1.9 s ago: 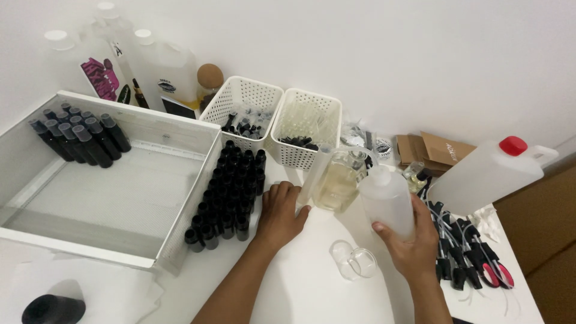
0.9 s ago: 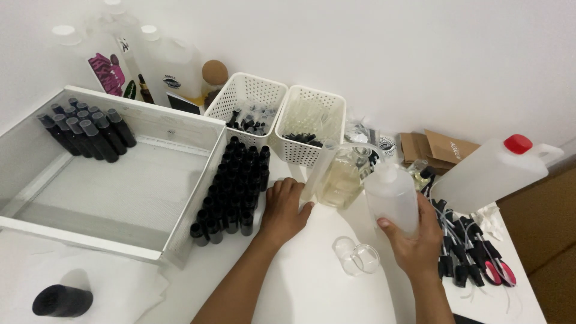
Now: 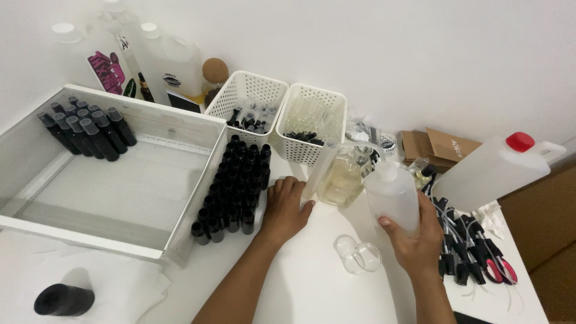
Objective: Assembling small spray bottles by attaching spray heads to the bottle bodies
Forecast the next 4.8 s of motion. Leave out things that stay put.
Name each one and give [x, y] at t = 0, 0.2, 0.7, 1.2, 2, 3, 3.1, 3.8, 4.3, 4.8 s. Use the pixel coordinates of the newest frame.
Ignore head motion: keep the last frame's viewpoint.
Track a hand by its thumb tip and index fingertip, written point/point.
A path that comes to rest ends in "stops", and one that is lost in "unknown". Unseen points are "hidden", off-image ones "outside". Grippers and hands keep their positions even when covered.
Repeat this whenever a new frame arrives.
translucent squeeze wash bottle: [392, 198] [393, 198] [392, 199] [403, 192] [376, 177] stops
clear graduated cylinder: [318, 171] [318, 171] [318, 171] [318, 171] [318, 171] [318, 171] [318, 166] [373, 176] [361, 168] [349, 162]
small glass beaker: [363, 258] [363, 258] [363, 258] [363, 258] [363, 258] [293, 175] [293, 174] [306, 179] [310, 177] [311, 177]
left hand: [312, 203]/[305, 189] [312, 203]/[304, 190] [312, 203]/[304, 190] [314, 201]/[305, 180] [306, 192]/[301, 167] [299, 190]/[285, 165] [299, 189]/[285, 164] [312, 188]/[297, 168] [315, 189]/[301, 171] [315, 189]/[301, 171]
right hand: [385, 219]/[415, 192] [384, 220]/[415, 193] [382, 221]/[414, 192] [391, 211]/[421, 190] [400, 217]/[422, 194] [321, 161]/[344, 137] [319, 160]/[334, 139] [368, 162]/[353, 147] [355, 160]/[349, 148] [346, 157]/[344, 151]

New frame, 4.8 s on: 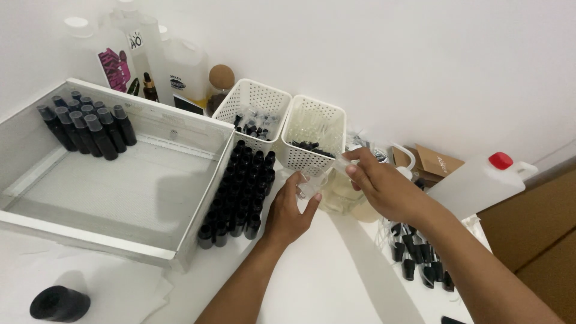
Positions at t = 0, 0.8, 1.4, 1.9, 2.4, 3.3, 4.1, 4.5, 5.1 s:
clear graduated cylinder: [354, 171] [348, 168] [347, 166] [346, 164] [346, 163] [345, 163] [332, 177] [327, 182] [344, 185]
small glass beaker: [311, 184] [312, 184] [312, 184] [312, 184] [312, 185] [312, 185] [311, 187] [310, 188] [299, 185]
left hand: [318, 196]/[304, 179] [317, 195]/[304, 177] [318, 196]/[304, 179] [317, 197]/[302, 175] [318, 198]/[302, 175] [319, 198]/[303, 175] [317, 198]/[304, 175] [313, 196]/[307, 173] [309, 196]/[294, 171]
right hand: [352, 166]/[348, 161] [350, 168]/[347, 164] [350, 166]/[346, 161] [351, 165]/[348, 161] [351, 162]/[348, 158] [349, 164]/[348, 161] [335, 180]/[336, 178] [339, 189]/[335, 181] [328, 162]/[324, 149]

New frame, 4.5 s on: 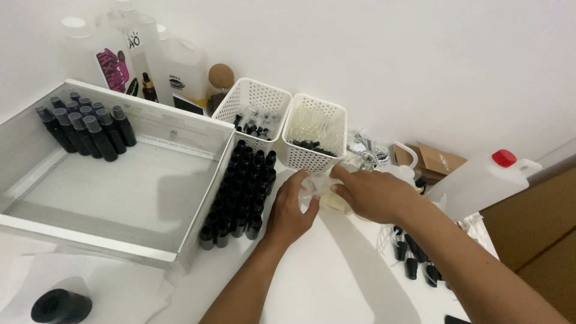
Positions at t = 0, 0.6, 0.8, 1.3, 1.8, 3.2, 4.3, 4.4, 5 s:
clear graduated cylinder: [328, 182] [345, 185] [332, 170] [327, 159] [322, 169] stops
small glass beaker: [311, 188] [300, 184] [298, 186] [299, 185] [324, 190] [367, 198] [377, 133] [375, 129] [349, 126]
small black bottle body: hidden hidden hidden hidden hidden [321, 179] [317, 144] stops
left hand: [314, 196]/[308, 173] [310, 197]/[294, 171] [308, 198]/[291, 172] [309, 198]/[291, 172] [335, 204]/[317, 177] [325, 176]/[327, 162] [322, 143]/[327, 134] [324, 145]/[328, 133] [327, 142]/[331, 130]
right hand: [340, 189]/[336, 181] [328, 162]/[324, 149] [322, 158]/[332, 142] [329, 152]/[349, 126] [326, 209]/[334, 171] [363, 217]/[372, 186] [377, 152]/[383, 111] [373, 146]/[377, 106] [354, 138]/[354, 108]

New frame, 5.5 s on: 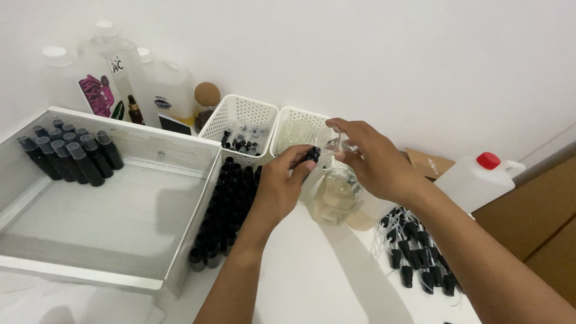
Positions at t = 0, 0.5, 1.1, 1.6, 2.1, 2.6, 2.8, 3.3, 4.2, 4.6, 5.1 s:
small glass beaker: [331, 141] [330, 137] [326, 133] [324, 130] [321, 130] [317, 130] [316, 130] [313, 130] [361, 276] stops
small black bottle body: [306, 160] [306, 157] [304, 155] [303, 154] [301, 152] [299, 153] stops
left hand: [313, 160]/[314, 146] [309, 160]/[311, 143] [303, 160]/[309, 139] [302, 158]/[306, 139] [298, 158]/[303, 139] [296, 157]/[301, 139] [298, 157]/[302, 139] [297, 157]/[302, 139] [298, 155]/[294, 136] [291, 155]/[286, 136] [297, 159]/[291, 139]
right hand: [340, 153]/[333, 123] [338, 149]/[329, 117] [334, 144]/[323, 112] [332, 140]/[319, 110] [329, 140]/[312, 110] [331, 139]/[311, 111] [332, 140]/[310, 114] [335, 142]/[306, 117] [358, 290]/[356, 259] [410, 248]/[408, 236] [406, 245]/[413, 238]

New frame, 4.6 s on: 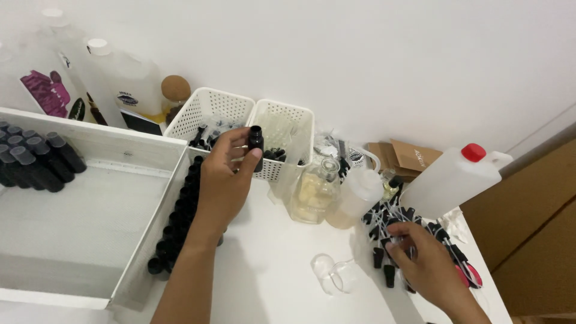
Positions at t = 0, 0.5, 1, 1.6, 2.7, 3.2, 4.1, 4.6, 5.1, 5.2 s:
small black bottle body: [256, 148] [260, 149] [260, 148] [257, 153] [230, 142] [226, 143] [240, 164] [246, 145] [236, 140] [246, 143]
black spray head with dip tube: hidden [395, 231] [372, 183] [321, 161] [247, 122] [246, 121] [236, 118] [248, 117] [230, 112] [237, 112]
left hand: [255, 152]/[250, 131] [263, 156]/[256, 134] [263, 157]/[259, 136] [264, 157]/[267, 138] [244, 141]/[236, 125] [240, 141]/[228, 123] [237, 149]/[254, 142] [250, 149]/[264, 125] [236, 138]/[242, 125] [249, 140]/[254, 120]
right hand: [391, 246]/[389, 233] [388, 242]/[395, 234] [374, 186]/[376, 173] [315, 165]/[308, 148] [246, 131]/[249, 119] [242, 124]/[253, 118] [233, 124]/[228, 131] [242, 128]/[234, 137] [237, 134]/[243, 106] [247, 144]/[257, 110]

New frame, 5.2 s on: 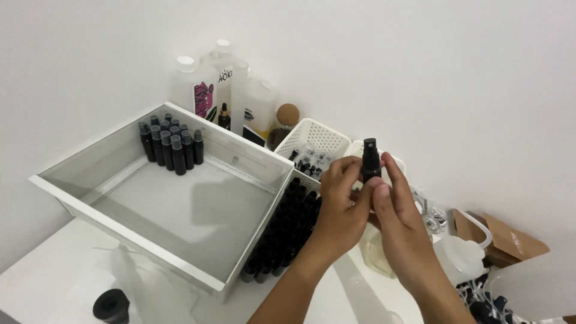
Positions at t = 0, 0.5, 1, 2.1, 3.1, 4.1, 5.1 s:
small black bottle body: [371, 183] [430, 192] [454, 200] [427, 204] [415, 203] [234, 132] [210, 155]
black spray head with dip tube: [371, 154] [430, 156] [459, 161] [427, 167] [411, 171] [235, 122] hidden
small clear spray cap: hidden hidden hidden [406, 131] [416, 163] [235, 117] hidden
left hand: [376, 181]/[381, 164] [366, 159]/[363, 146] [323, 156]/[324, 152] [416, 128]/[403, 126] [419, 142]/[415, 153] [245, 122]/[238, 128] [203, 147]/[210, 142]
right hand: [382, 186]/[384, 156] [433, 207]/[420, 190] [455, 219]/[443, 193] [431, 222]/[414, 197] [412, 221]/[426, 209] [518, 243]/[529, 233] [521, 252]/[524, 233]

